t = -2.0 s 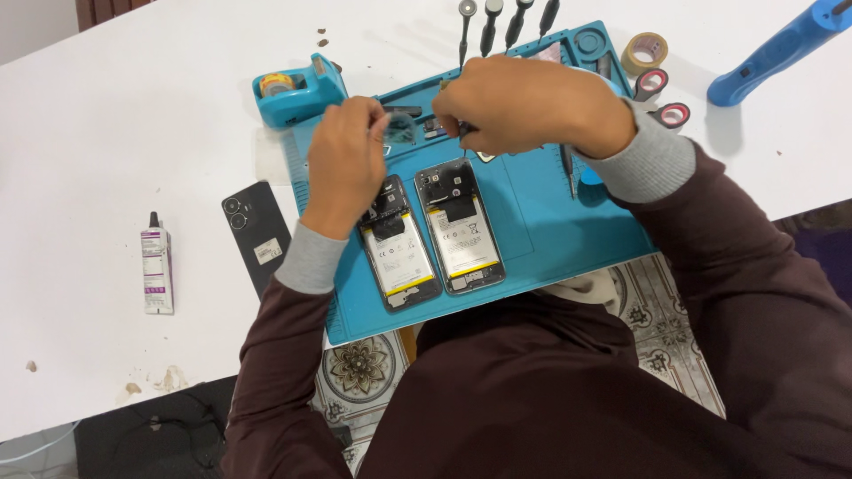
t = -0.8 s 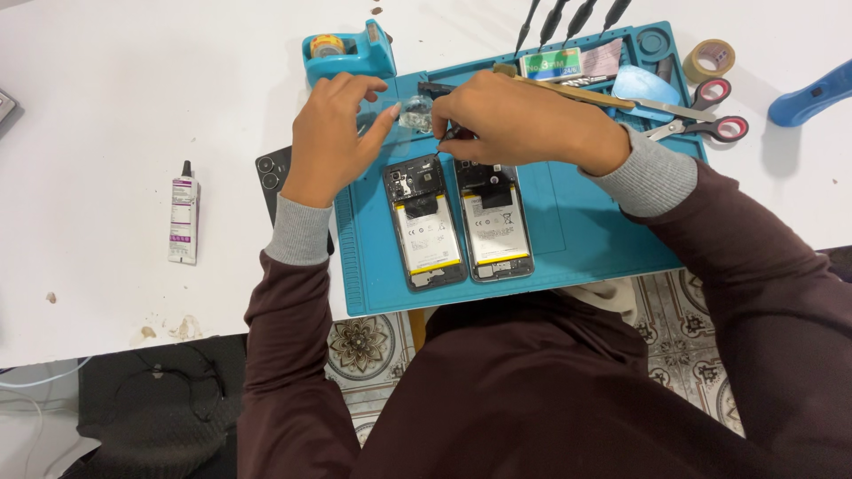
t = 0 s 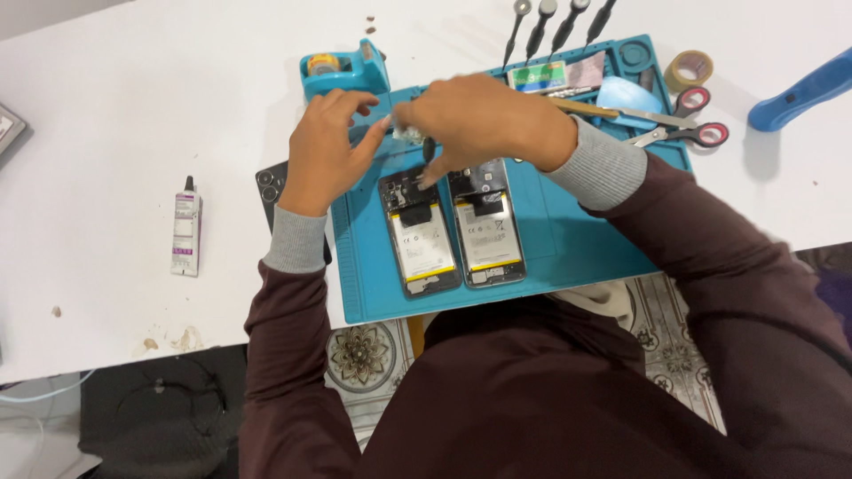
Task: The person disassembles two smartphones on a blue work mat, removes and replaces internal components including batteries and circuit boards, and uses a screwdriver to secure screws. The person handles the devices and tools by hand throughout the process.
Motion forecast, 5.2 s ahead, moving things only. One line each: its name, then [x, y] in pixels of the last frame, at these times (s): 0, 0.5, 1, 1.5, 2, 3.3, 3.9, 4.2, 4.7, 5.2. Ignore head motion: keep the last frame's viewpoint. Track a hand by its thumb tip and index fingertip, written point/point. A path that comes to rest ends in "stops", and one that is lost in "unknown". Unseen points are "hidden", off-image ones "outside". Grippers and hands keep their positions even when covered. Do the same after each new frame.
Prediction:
black precision screwdriver: [429, 148] [428, 149] [447, 150] [466, 151] [485, 151] [488, 144] [481, 137] [477, 125] [402, 129] [422, 132]
left hand: [387, 123]/[376, 103] [393, 128]/[379, 110] [394, 134]/[381, 112] [396, 138]/[383, 115] [399, 137]/[385, 117] [390, 115]/[383, 119] [382, 111]/[386, 118] [383, 110]/[386, 121] [387, 126]/[382, 117] [392, 126]/[381, 116]
right hand: [423, 173]/[452, 146] [426, 158]/[436, 141] [415, 162]/[430, 143] [433, 160]/[432, 142] [489, 136]/[495, 123] [490, 161]/[463, 103] [481, 157]/[456, 117] [472, 147]/[477, 135] [408, 143]/[417, 135] [415, 149]/[421, 138]

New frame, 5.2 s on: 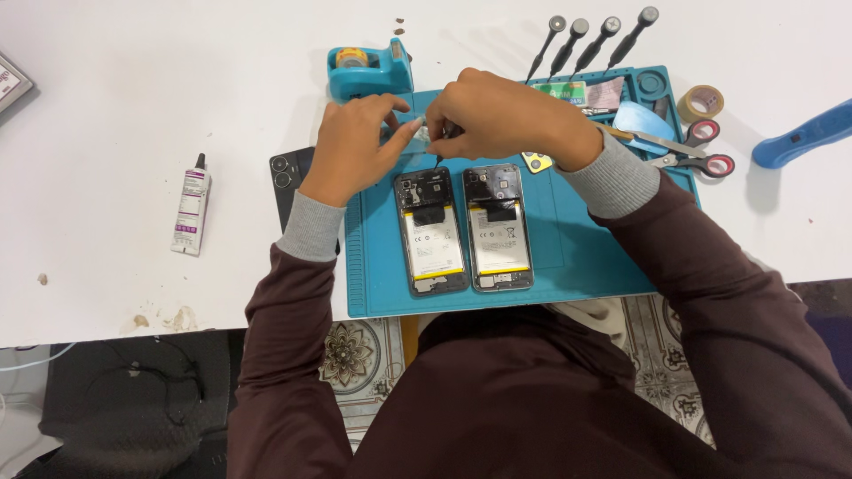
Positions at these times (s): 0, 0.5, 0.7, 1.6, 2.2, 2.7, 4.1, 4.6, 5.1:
left hand: [416, 126]/[405, 115] [417, 126]/[404, 112] [417, 127]/[404, 113] [415, 128]/[404, 115] [414, 128]/[403, 115] [416, 128]/[405, 116] [420, 184]/[428, 171] stops

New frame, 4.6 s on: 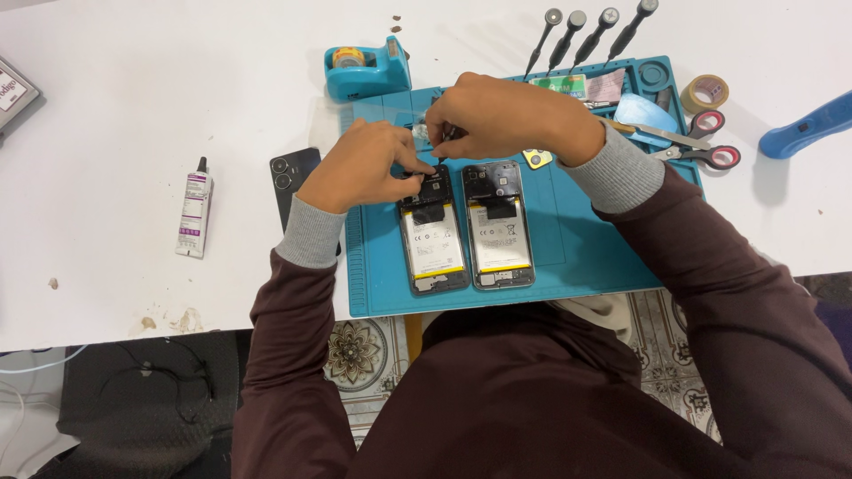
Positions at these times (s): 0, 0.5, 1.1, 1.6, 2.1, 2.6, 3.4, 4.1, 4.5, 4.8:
black precision screwdriver: [446, 134] [444, 135] [435, 156] hidden hidden hidden hidden hidden [481, 158] [482, 158]
left hand: [417, 185]/[425, 174] [416, 185]/[423, 171] [413, 183]/[417, 173] [404, 165]/[409, 152] [394, 150]/[403, 136] [394, 150]/[406, 135] [393, 153]/[407, 138] [395, 151]/[410, 132] stops
right hand: [441, 153]/[444, 142] [436, 156]/[440, 143] [429, 172]/[447, 153] [424, 171]/[417, 150] [433, 165]/[445, 151] [434, 166]/[449, 147] [429, 176]/[435, 149] [470, 149]/[476, 129] [483, 152]/[492, 136] [483, 153]/[489, 132]

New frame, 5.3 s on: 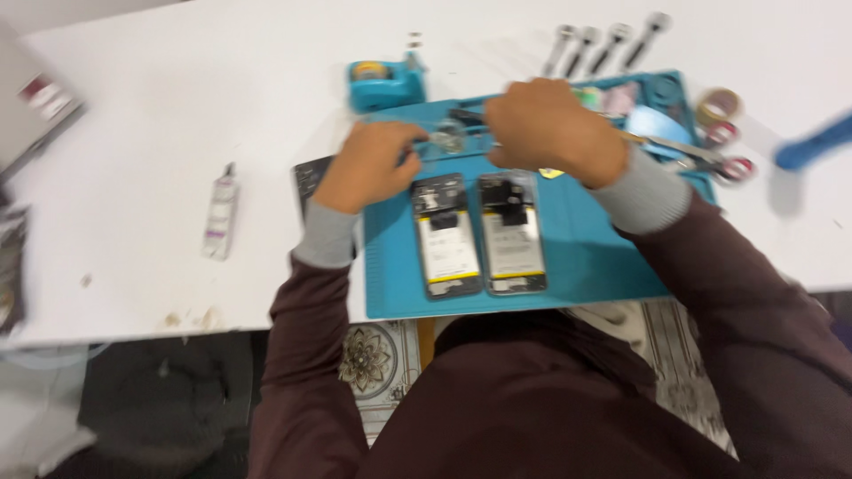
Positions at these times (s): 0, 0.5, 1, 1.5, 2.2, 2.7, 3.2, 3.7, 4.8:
black precision screwdriver: [499, 156] [501, 146] [506, 152] [506, 154] [508, 155] [507, 156] [509, 159] [511, 159] [441, 137]
left hand: [416, 154]/[426, 139] [440, 162]/[443, 141] [443, 165]/[443, 146] [443, 163]/[443, 145] [443, 165]/[444, 147] [444, 164]/[445, 145] [440, 161]/[443, 143] [431, 159]/[442, 142] [408, 193]/[416, 173]
right hand: [503, 156]/[520, 140] [500, 154]/[518, 151] [503, 160]/[505, 153] [507, 166]/[506, 161] [493, 164]/[472, 116] [496, 172]/[474, 120] [501, 161]/[482, 111] [504, 166]/[494, 130] [444, 136]/[450, 106]

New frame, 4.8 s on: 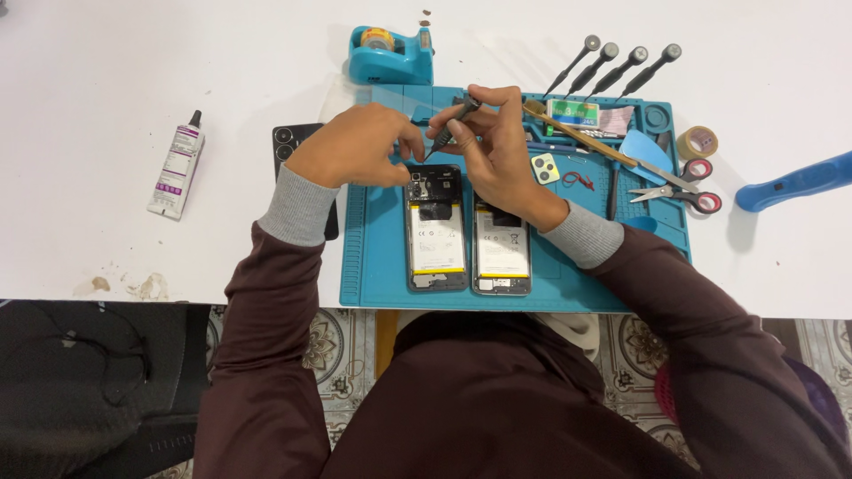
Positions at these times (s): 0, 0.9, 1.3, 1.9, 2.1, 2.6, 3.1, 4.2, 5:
black precision screwdriver: [451, 126] [454, 135] [457, 135] [492, 121] [491, 123] [494, 125] [488, 129] [453, 131] [448, 140]
left hand: [402, 179]/[412, 159] [396, 179]/[401, 163] [425, 179]/[419, 162] [442, 152]/[443, 146] [442, 149]/[446, 145] [442, 150]/[445, 146] [444, 153]/[446, 150] [403, 190]/[410, 156] [416, 198]/[417, 168]
right hand: [453, 126]/[467, 95] [457, 131]/[472, 108] [463, 132]/[480, 106] [491, 125]/[521, 94] [488, 131]/[519, 101] [487, 133]/[517, 105] [483, 138]/[515, 110] [458, 129]/[473, 107] [450, 144]/[461, 114]

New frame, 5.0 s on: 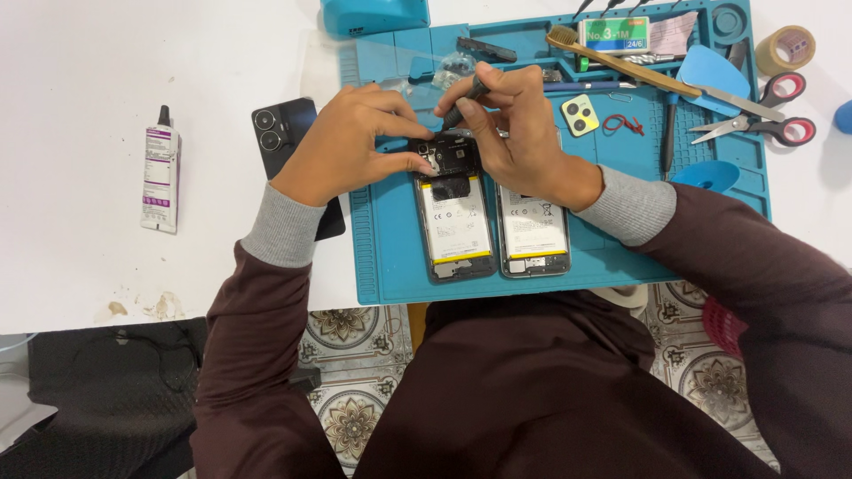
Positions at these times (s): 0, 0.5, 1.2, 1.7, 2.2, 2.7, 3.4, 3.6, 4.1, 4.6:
black precision screwdriver: [461, 105] [458, 105] [455, 113] [434, 115] [426, 116] [432, 118] [536, 99] [514, 112] stops
left hand: [430, 176]/[426, 138] [433, 179]/[424, 140] [434, 180]/[422, 144] [397, 126]/[397, 121] [407, 132]/[407, 116] [415, 140]/[410, 123] [444, 195]/[436, 138] stops
right hand: [463, 108]/[474, 69] [461, 108]/[474, 70] [446, 121]/[453, 91] [430, 144]/[420, 89] [427, 155]/[414, 111] [434, 136]/[420, 89] [519, 126]/[549, 74] [497, 129]/[510, 78] [491, 117]/[506, 65] [489, 127]/[501, 77]

